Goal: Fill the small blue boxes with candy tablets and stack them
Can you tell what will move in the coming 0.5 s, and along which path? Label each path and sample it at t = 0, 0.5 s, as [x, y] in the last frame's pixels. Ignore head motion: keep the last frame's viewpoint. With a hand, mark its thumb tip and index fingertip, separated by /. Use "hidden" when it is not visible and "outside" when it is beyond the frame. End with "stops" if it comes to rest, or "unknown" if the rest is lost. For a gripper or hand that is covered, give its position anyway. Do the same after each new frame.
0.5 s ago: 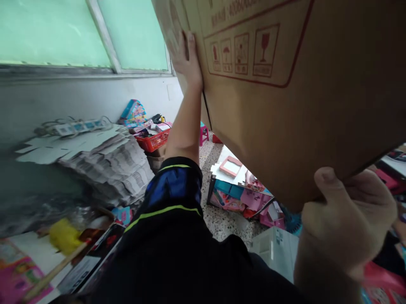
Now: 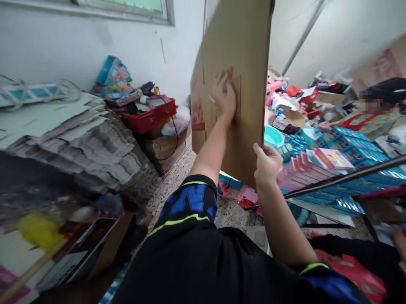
flattened brown cardboard carton: [232, 93] [193, 133]
right hand: [254, 144]/[254, 145] [200, 143]/[203, 141]

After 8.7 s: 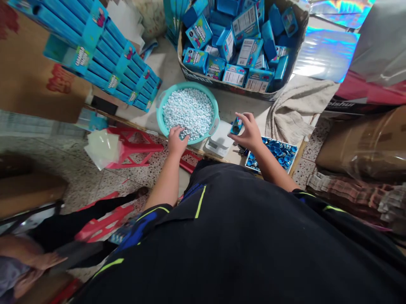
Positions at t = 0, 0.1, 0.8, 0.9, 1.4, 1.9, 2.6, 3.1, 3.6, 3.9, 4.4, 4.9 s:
small blue candy box: [237, 126] [236, 126] [233, 134] [236, 132] [242, 132] [240, 127] [258, 120] stops
right hand: [231, 134]/[234, 113] [230, 135]/[232, 113] [228, 142]/[227, 127] [231, 142]/[230, 126] [236, 140]/[237, 124] [236, 134]/[236, 120] [219, 133]/[226, 135] unknown

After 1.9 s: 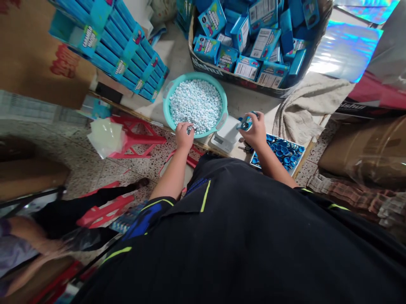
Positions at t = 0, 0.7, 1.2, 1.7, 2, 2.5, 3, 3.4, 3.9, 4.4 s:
small blue candy box: [247, 122] [266, 117] stops
right hand: [243, 130]/[244, 116] [225, 128]/[232, 130] unknown

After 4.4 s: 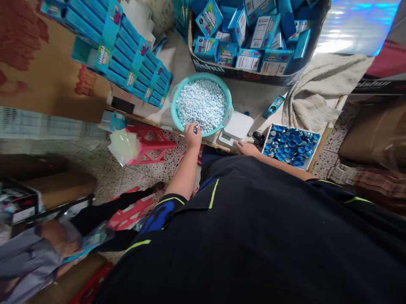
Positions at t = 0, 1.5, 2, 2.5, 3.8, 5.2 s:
small blue candy box: [274, 106] [274, 106] [274, 106] [274, 106] [240, 121] [238, 120]

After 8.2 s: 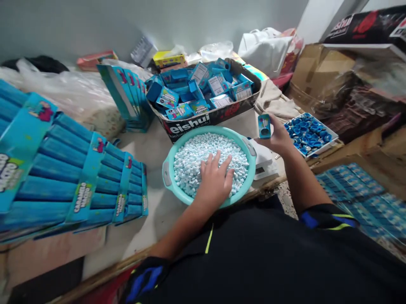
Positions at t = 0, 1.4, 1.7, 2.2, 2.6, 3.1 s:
small blue candy box: hidden [224, 115] [222, 116] [266, 123] [265, 139] [263, 140]
left hand: [230, 167]/[230, 154] [219, 154]/[218, 148] [219, 154]/[217, 147] [220, 156]/[219, 149] [222, 155]/[220, 152] [220, 151]/[219, 150]

